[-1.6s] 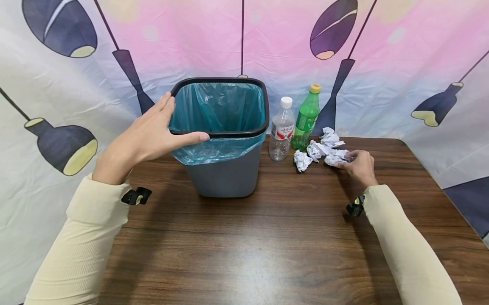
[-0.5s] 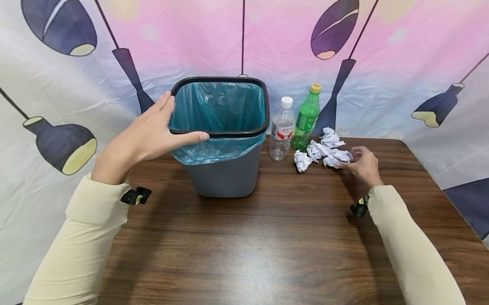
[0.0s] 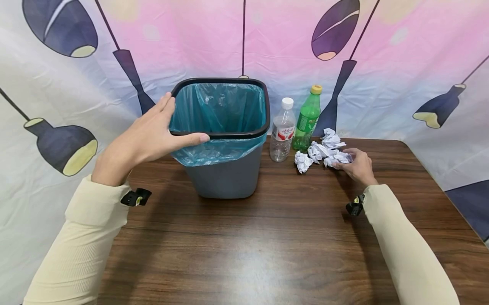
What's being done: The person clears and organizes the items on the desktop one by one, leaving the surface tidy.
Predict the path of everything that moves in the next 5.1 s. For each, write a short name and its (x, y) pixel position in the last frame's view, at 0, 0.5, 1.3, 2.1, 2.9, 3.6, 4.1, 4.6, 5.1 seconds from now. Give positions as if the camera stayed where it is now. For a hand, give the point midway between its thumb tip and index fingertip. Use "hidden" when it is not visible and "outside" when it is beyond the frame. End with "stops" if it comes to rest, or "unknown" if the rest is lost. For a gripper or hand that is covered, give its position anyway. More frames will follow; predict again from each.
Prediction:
crumpled white paper ball: (337, 158) (342, 158) (359, 129) (352, 74) (304, 61) (255, 87) hidden hidden hidden
right hand: (334, 158) (340, 158) (358, 129) (352, 78) (303, 64) (267, 70) (277, 72) (298, 91) (305, 114)

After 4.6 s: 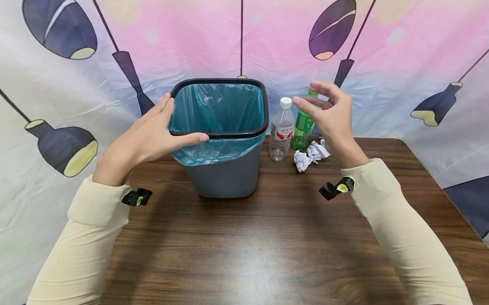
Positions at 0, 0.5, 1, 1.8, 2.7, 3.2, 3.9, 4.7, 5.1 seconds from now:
crumpled white paper ball: (302, 161) (302, 161) (302, 161) (302, 161) (301, 160) (301, 160) (307, 153) (318, 126) (320, 114)
right hand: (296, 90) (303, 114) (302, 135) (298, 153) (297, 159) (298, 160) (303, 152) (314, 127) (318, 114)

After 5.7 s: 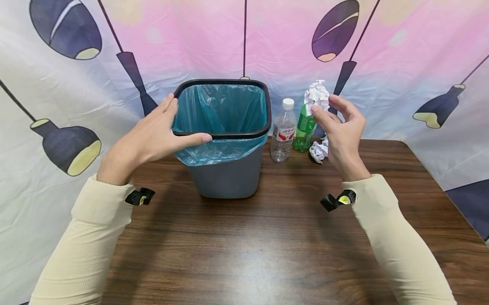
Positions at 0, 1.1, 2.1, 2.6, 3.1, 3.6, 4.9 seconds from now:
crumpled white paper ball: (316, 97) (287, 81) (227, 131) hidden hidden hidden hidden
right hand: (314, 101) (286, 85) (272, 86) (287, 91) (303, 98) (315, 108) (320, 141)

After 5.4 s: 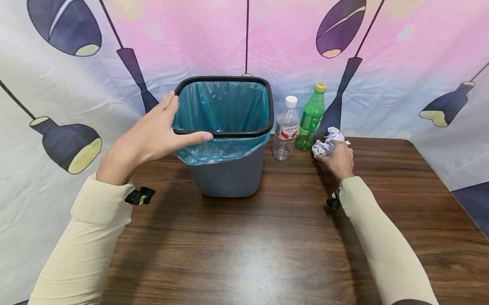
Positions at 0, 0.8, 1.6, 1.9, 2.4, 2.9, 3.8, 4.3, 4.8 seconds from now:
crumpled white paper ball: (322, 149) (323, 148) (337, 133) (349, 114) (353, 83) (344, 50) (269, 51) (227, 128) hidden
right hand: (319, 148) (320, 150) (332, 134) (344, 117) (347, 87) (335, 60) (266, 59) (254, 69) (274, 64)

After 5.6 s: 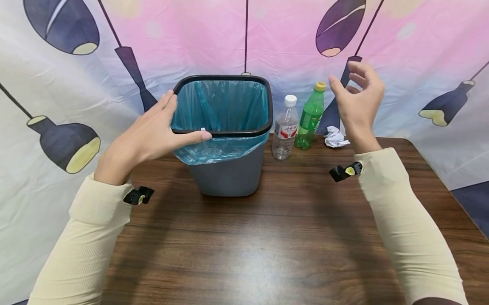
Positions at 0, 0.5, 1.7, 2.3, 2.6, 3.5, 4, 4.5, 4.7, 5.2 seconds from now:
crumpled white paper ball: (335, 138) (335, 138) (332, 136) (331, 138) (332, 138) (348, 115) (361, 93) (365, 68) (363, 61) (344, 42)
right hand: (332, 67) (341, 102) (326, 143) (328, 145) (330, 144) (342, 121) (352, 97) (351, 72) (348, 65) (328, 53)

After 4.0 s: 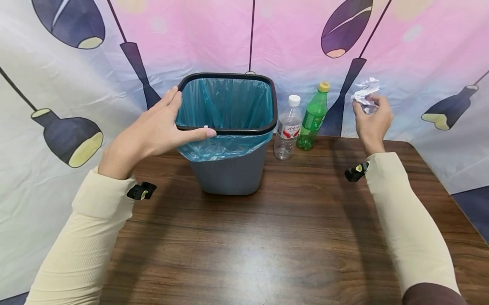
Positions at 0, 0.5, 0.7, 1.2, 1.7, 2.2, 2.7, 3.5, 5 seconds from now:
crumpled white paper ball: (366, 95) (370, 69) (369, 62) (351, 42) (320, 43) (292, 48) (265, 66) (250, 124) (250, 124)
right hand: (356, 98) (356, 74) (354, 66) (335, 53) (307, 57) (281, 65) (269, 70) (293, 69) (292, 114)

